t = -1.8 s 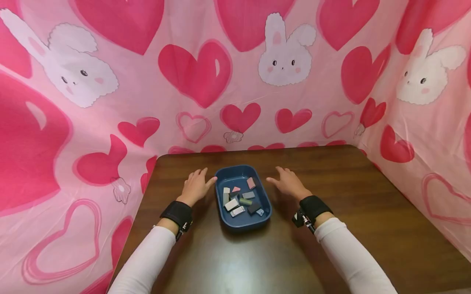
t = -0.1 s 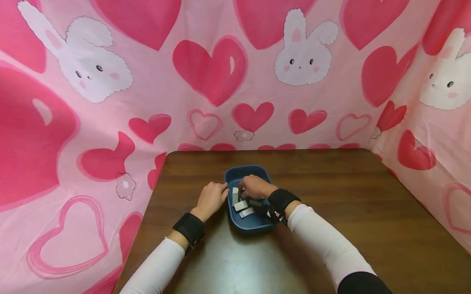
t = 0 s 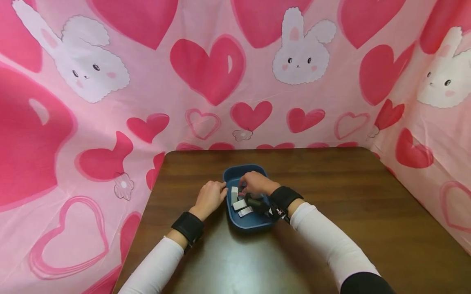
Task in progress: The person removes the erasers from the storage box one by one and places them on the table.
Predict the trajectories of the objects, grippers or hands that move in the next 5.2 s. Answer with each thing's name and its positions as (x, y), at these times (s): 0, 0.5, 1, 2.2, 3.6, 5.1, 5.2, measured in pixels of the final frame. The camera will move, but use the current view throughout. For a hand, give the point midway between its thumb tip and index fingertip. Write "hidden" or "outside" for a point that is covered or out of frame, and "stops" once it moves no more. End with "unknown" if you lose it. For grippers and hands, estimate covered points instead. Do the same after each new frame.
thin black eraser: (241, 189) (283, 177) (299, 194) (302, 197) stops
bright pink eraser: (241, 194) (241, 194) (241, 194) (241, 195) (286, 176) (304, 208) (304, 208)
right hand: (238, 190) (279, 179) (297, 194) (236, 192) (282, 184) (232, 193) (231, 193)

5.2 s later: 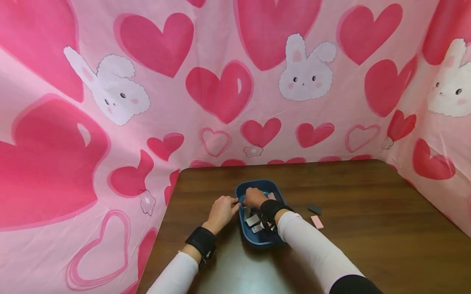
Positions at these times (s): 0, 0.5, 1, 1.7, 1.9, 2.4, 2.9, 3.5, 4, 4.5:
small white eraser: hidden hidden (256, 182) (323, 203) stops
flat gray-green eraser: (247, 212) (247, 212) (247, 212) (247, 212) (247, 212) (247, 212) (247, 212) (250, 202) (252, 194) (300, 189)
right hand: (243, 205) (241, 203) (253, 184) (319, 198) (321, 202) (300, 181) (245, 200) (241, 207) (249, 195) (296, 183)

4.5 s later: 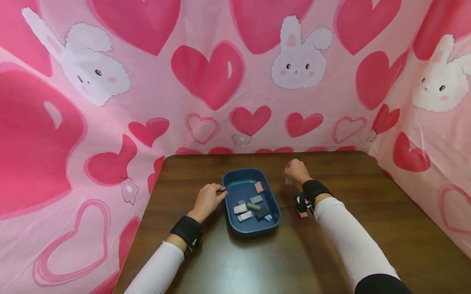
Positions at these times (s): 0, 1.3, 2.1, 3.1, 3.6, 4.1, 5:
flat gray-green eraser: (288, 180) hidden (289, 191) stops
pale pink eraser: (259, 187) (259, 187) hidden (287, 159) (297, 184) (300, 188) (300, 188)
right hand: (285, 174) (247, 176) (244, 188) (283, 165) (296, 184) (289, 179) (247, 210)

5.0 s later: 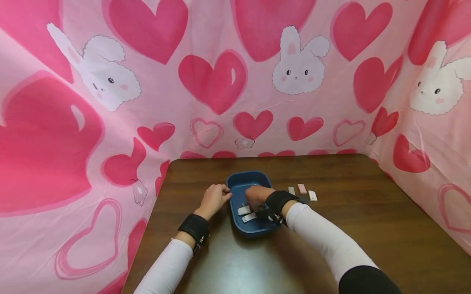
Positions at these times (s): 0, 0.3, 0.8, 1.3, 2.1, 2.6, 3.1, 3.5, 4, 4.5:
olive green eraser: hidden hidden (268, 182) (330, 198) stops
gray rectangular eraser: (260, 201) (260, 201) (260, 201) (260, 201) (260, 201) (260, 201) (272, 192) (282, 184) (296, 174) (332, 212)
right hand: (251, 209) (250, 206) (265, 183) (323, 197) (296, 176) (251, 194) (252, 205) (251, 199) (293, 177) (326, 210)

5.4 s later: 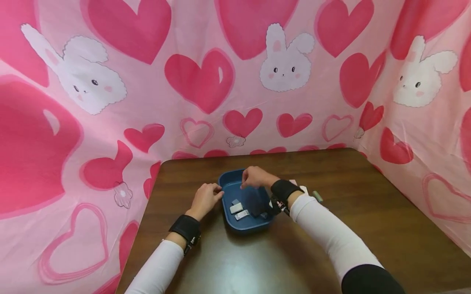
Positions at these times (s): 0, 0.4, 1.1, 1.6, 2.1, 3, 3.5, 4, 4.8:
thick white eraser: (236, 208) (236, 208) (266, 180) (307, 202) stops
blue-gray eraser: (235, 203) (235, 203) (235, 203) (235, 203) (235, 203) (235, 203) hidden hidden (206, 200)
left hand: (219, 192) (220, 193) (220, 192) (219, 192) (219, 191) (234, 199) (240, 209) (238, 203) (203, 202)
right hand: (241, 188) (229, 212) (264, 183) (302, 201) (300, 197) (262, 195) stops

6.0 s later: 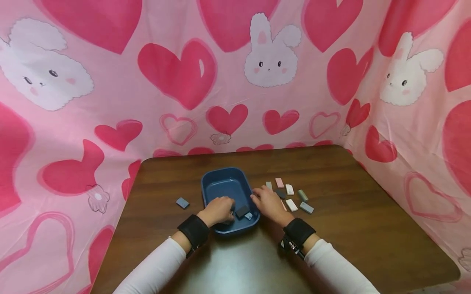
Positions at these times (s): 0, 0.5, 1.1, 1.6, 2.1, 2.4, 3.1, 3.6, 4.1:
white eraser with printed sleeve: (230, 216) (230, 212) (189, 179) (188, 194) (188, 197) (188, 196) stops
thick black eraser: (242, 211) (242, 211) (242, 211) (242, 211) (242, 211) (242, 211) (244, 211) (235, 200) (180, 185)
left hand: (231, 215) (229, 214) (189, 181) (186, 194) (185, 191) (200, 177) (243, 215) (234, 202) (177, 189)

